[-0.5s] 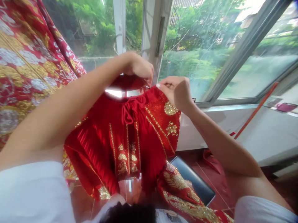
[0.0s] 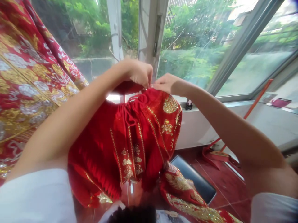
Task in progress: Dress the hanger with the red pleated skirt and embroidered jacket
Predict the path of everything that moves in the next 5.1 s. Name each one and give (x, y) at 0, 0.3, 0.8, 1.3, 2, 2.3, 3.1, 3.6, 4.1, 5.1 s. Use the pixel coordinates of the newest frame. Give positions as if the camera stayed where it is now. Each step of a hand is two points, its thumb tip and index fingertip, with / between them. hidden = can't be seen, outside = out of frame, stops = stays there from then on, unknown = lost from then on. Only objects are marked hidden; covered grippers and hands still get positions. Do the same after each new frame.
red pleated skirt: (130, 139) (129, 141) (124, 144) (126, 142) (129, 137) (128, 141) (127, 151) (132, 144) (140, 145) (135, 145)
left hand: (142, 88)/(145, 89) (153, 70)/(164, 68) (92, 96)/(86, 108) (92, 96)/(84, 107) (114, 145)/(112, 137) (110, 150)/(111, 150) (36, 135)/(49, 121) (80, 155)/(85, 146) (107, 152)/(109, 148) unknown
right hand: (148, 87)/(155, 94) (151, 90)/(162, 99) (155, 100)/(149, 93) (164, 99)/(157, 92) unknown

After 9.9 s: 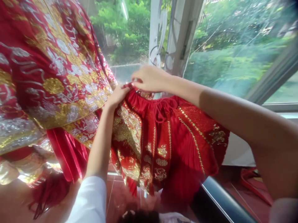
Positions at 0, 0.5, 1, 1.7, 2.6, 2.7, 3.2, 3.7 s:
red jacket with gold embroidery: (128, 139) (130, 134) (135, 141) (135, 146) (141, 138) (140, 138) (135, 139) (137, 136)
dark red hanger with metal hook: (151, 93) (157, 85) (162, 85) (170, 85) (191, 87) (191, 88) (183, 84) (156, 84)
left hand: (131, 91)/(132, 93) (149, 76)/(151, 84) (151, 95)/(153, 93) (158, 94)/(166, 71) (176, 86)/(177, 83) (176, 86)/(175, 82) (173, 93)/(177, 88) (175, 78)/(173, 82)
right hand: (138, 83)/(138, 83) (168, 98)/(168, 97) (175, 73)/(174, 80) (173, 91)/(168, 96) (175, 92)/(184, 88) (174, 91)/(184, 87) (180, 92)/(182, 91) (188, 82)/(189, 86)

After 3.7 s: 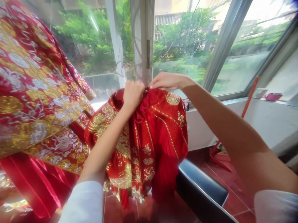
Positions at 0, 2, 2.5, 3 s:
red jacket with gold embroidery: (116, 142) (129, 125) (131, 128) (134, 133)
dark red hanger with metal hook: (122, 94) (132, 93) stops
right hand: (150, 90)/(152, 93) (179, 72)/(180, 75) unknown

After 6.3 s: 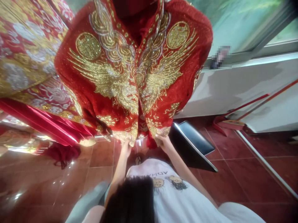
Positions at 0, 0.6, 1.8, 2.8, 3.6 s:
right hand: (155, 135)/(156, 130) (148, 142)/(151, 134) (146, 140)/(150, 135) (144, 143)/(145, 146) (142, 137)/(143, 142)

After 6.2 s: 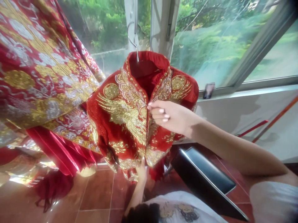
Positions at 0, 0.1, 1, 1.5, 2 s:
red jacket with gold embroidery: (145, 118) (145, 121) (148, 124) (141, 120) (146, 119)
right hand: (149, 104)/(153, 106) (147, 106)/(149, 108) (188, 72)/(180, 55) (166, 67)/(171, 81) (172, 88)/(171, 85)

